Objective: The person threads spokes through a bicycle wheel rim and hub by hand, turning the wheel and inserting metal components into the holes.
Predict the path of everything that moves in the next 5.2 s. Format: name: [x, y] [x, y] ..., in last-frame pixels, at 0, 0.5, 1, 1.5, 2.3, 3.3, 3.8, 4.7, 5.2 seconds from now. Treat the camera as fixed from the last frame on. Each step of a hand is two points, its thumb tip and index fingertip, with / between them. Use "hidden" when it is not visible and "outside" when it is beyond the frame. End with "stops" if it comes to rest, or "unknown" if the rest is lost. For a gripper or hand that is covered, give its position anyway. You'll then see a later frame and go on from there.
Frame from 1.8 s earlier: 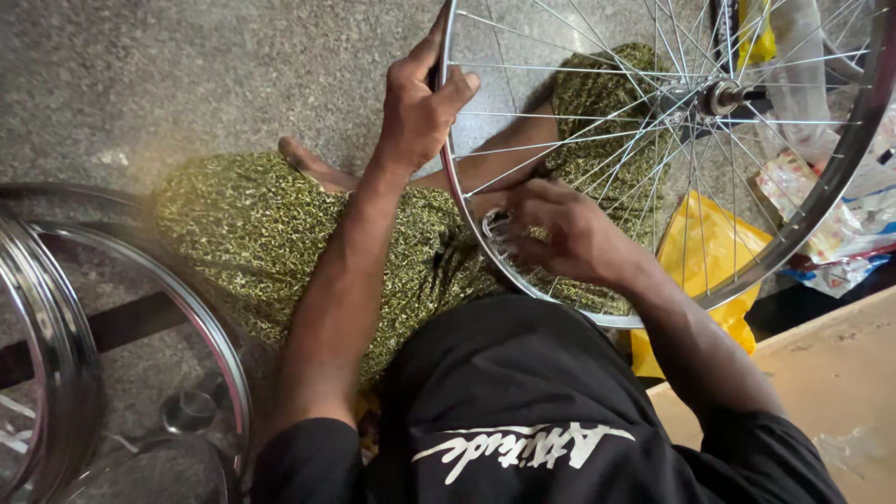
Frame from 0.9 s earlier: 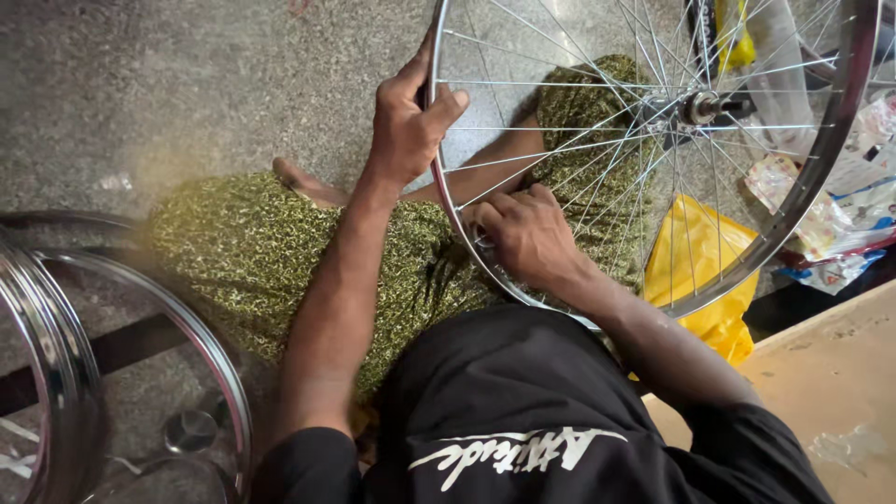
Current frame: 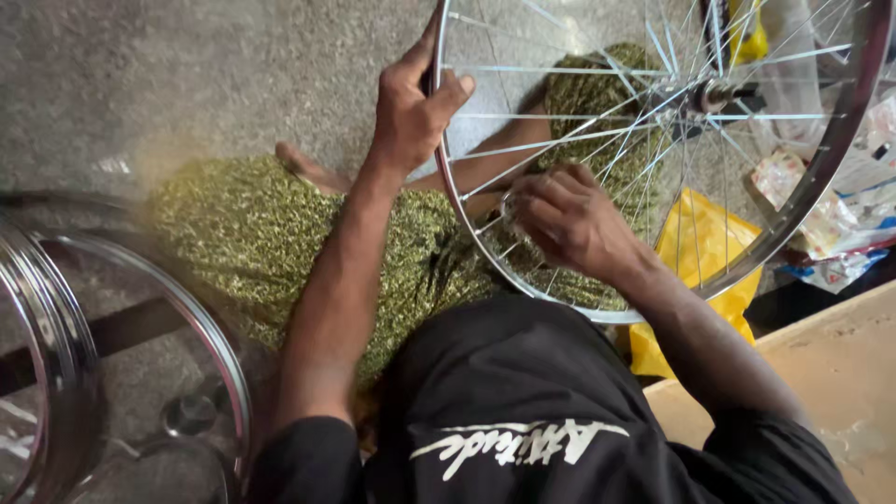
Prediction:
small ring-shaped metal spoke wrench: [510, 210] [488, 205] [480, 211] [484, 228] [489, 224] [494, 213] [483, 211] [488, 223] [497, 227]
right hand: [514, 223]/[515, 207] [493, 203]/[493, 189] [499, 215]/[491, 204] [512, 239]/[487, 216] [512, 243]/[510, 234] [505, 233]/[501, 213] [496, 232]/[490, 214] [501, 212]/[494, 200] [520, 241]/[493, 211]

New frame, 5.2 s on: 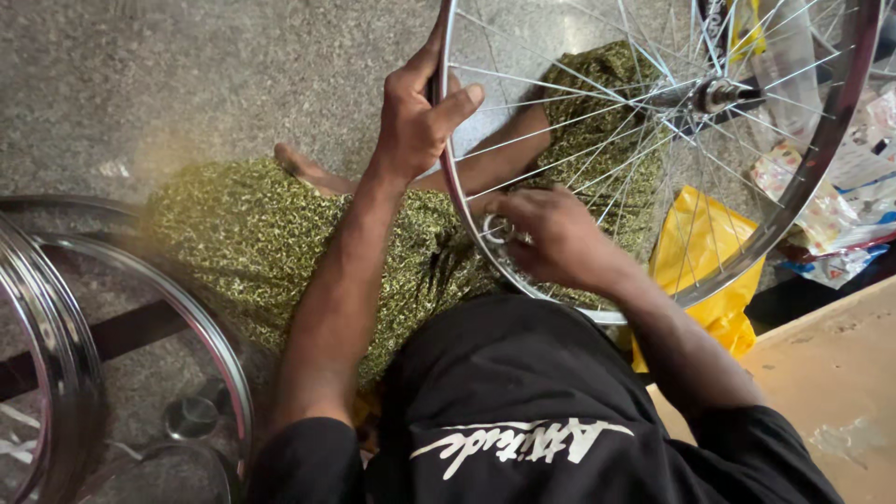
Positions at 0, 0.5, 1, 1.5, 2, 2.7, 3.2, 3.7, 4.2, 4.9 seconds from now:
spoked chrome bicycle wheel: [686, 98] [681, 100] [684, 97] [689, 103] [687, 96] [692, 91] [687, 89] [683, 88] [679, 100] [647, 30]
small ring-shaped metal spoke wrench: [497, 228] [496, 226] [497, 223] [478, 197] [478, 223] [477, 225] [475, 225] [482, 222] [479, 227] [499, 130]
left hand: [476, 94]/[451, 8] [476, 94]/[454, 10] [479, 89]/[450, 4] [471, 70]/outside [455, 71]/outside [446, 79]/[421, 8] [443, 82]/[420, 9] [448, 79]/[423, 9] [448, 81]/[425, 5] [415, 46]/outside
right hand: [520, 243]/[494, 213] [507, 249]/[501, 234] [507, 247]/[503, 220] [480, 193]/[484, 188] [493, 213]/[487, 202] [496, 210]/[486, 200] [492, 222]/[479, 206] [486, 242]/[488, 229] [492, 245]/[488, 231] [502, 135]/[508, 127]

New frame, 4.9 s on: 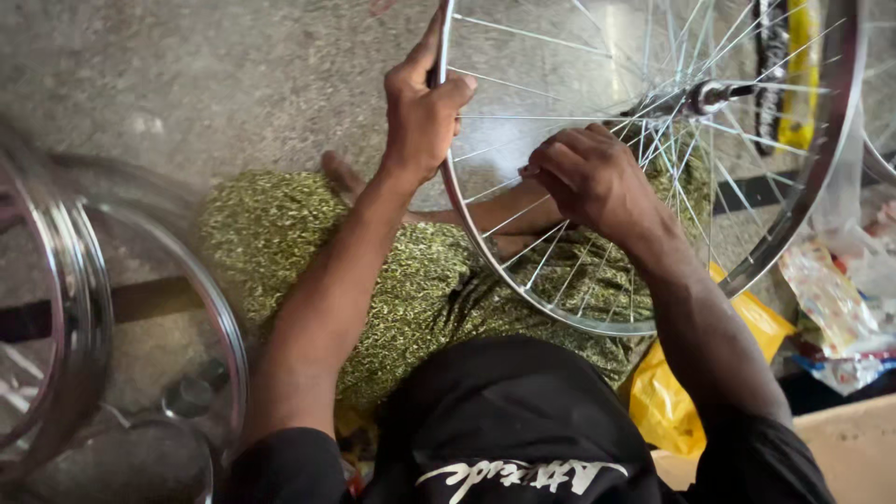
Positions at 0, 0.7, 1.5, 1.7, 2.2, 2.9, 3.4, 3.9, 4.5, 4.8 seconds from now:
spoked chrome bicycle wheel: [679, 104] [654, 90] [642, 102] [649, 95] [666, 87] [683, 91] [722, 125] [709, 105] stops
small ring-shaped metal spoke wrench: [528, 172] [476, 157] [473, 180] [475, 173] [482, 179] [474, 217] [518, 223] [517, 206] [507, 207] [510, 211]
left hand: [464, 87]/[445, 5] [458, 59]/[453, 4] [450, 50]/[433, 35] [457, 42]/[434, 32] [455, 32]/[440, 15] [441, 44]/[434, 33] [507, 66]/[506, 49] [495, 64]/[490, 52] [483, 73]/[475, 55] [478, 84]/[470, 65]
right hand: [531, 177]/[537, 171] [476, 156]/[472, 144] [478, 191]/[470, 170] [478, 181]/[469, 155] [473, 180]/[471, 151] [473, 211]/[483, 199] [519, 239]/[525, 216] [528, 217]/[516, 197] [512, 221]/[509, 186] [513, 217]/[509, 208]

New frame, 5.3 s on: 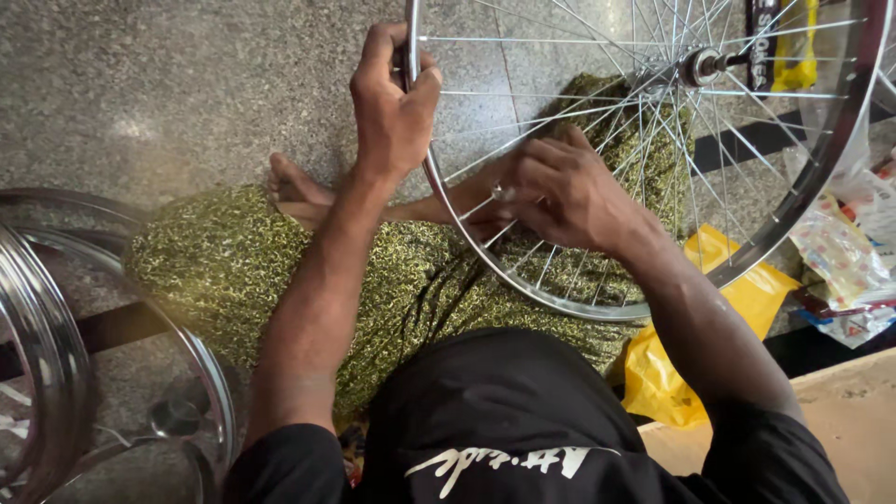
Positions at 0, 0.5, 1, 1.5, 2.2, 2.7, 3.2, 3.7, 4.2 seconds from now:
spoked chrome bicycle wheel: [678, 74] [660, 69] [666, 68] [679, 82] [685, 82] [688, 81] [670, 76] [720, 118] [702, 84]
small ring-shaped metal spoke wrench: [500, 192] [493, 194] [489, 209] [511, 187] [481, 218] [497, 178] [467, 227] [479, 245] [493, 219]
left hand: [433, 70]/[422, 45] [440, 67]/[425, 36] [444, 70]/[426, 37] [444, 69]/[432, 47] [446, 77]/[433, 55] [445, 75]/[433, 63] [416, 43]/outside [438, 59]/outside [458, 36]/outside
right hand: [505, 207]/[518, 194] [489, 211]/[502, 198] [485, 214]/[493, 200] [524, 191]/[521, 181] [491, 207]/[485, 195] [494, 189]/[497, 174] [471, 224]/[459, 191] [500, 274]/[485, 257] [502, 207]/[503, 209]

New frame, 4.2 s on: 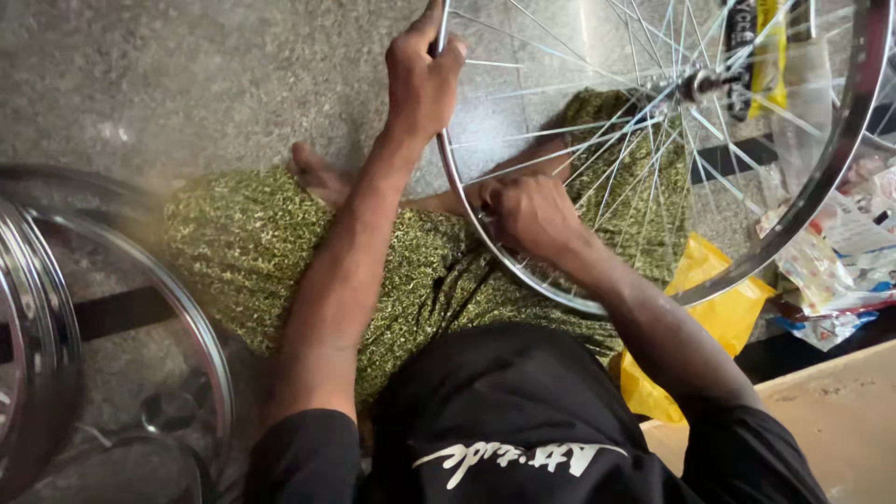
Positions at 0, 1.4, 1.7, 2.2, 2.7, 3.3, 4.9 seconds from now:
spoked chrome bicycle wheel: [678, 92] [659, 82] [661, 79] [654, 82] [637, 88] [642, 93] [505, 45]
small ring-shaped metal spoke wrench: [486, 216] [473, 222] [470, 215] [478, 218] [504, 206] [489, 232] [371, 221]
left hand: [457, 43]/outside [430, 64]/[430, 33] [430, 57]/outside [434, 67]/[415, 13] [434, 58]/[422, 46] [452, 57]/[439, 28] outside
right hand: [495, 205]/[495, 207] [471, 220]/[461, 198] [482, 229]/[472, 198] [488, 235]/[469, 200] [499, 225]/[504, 194] [486, 226]/[497, 208] [389, 243]/[375, 219]

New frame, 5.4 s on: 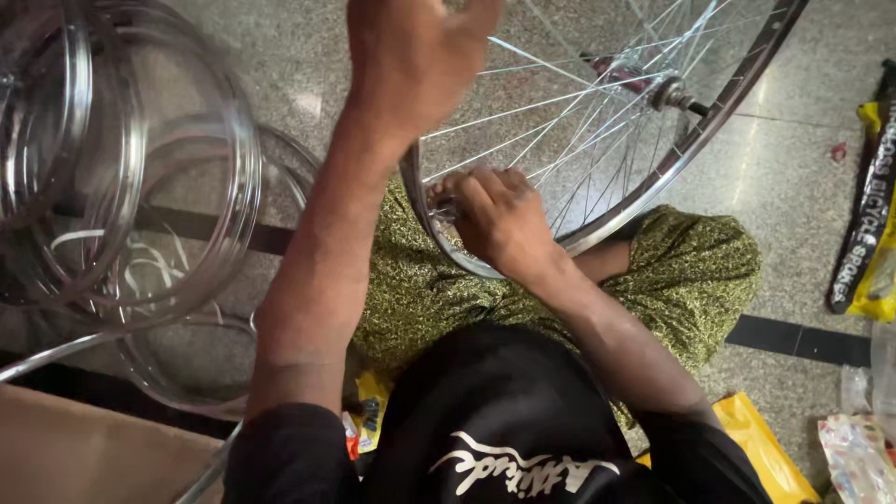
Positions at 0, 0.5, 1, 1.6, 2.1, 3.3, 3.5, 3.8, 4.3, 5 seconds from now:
spoked chrome bicycle wheel: [633, 78] [654, 86] [647, 81] [634, 87] [642, 89] [632, 90] [641, 90] [637, 88] [632, 86] [637, 92]
small ring-shaped metal spoke wrench: [442, 207] [450, 199] [449, 200] [445, 202] [449, 202] [442, 227] [443, 230] [442, 221] [443, 219] [446, 229]
left hand: outside/[464, 12] outside/[481, 8] outside/[482, 15] [486, 7]/[482, 15] outside/[493, 10] [505, 28]/outside [505, 34]/outside [503, 36]/outside [490, 49]/outside [491, 59]/outside
right hand: [458, 197]/[452, 182] [452, 225]/[451, 205] [448, 228]/[458, 218] [452, 218]/[456, 201] [457, 229]/[450, 212] [450, 229]/[452, 208] [459, 231]/[443, 211] [451, 225]/[456, 209] [450, 235]/[453, 224] [461, 236]/[450, 217]

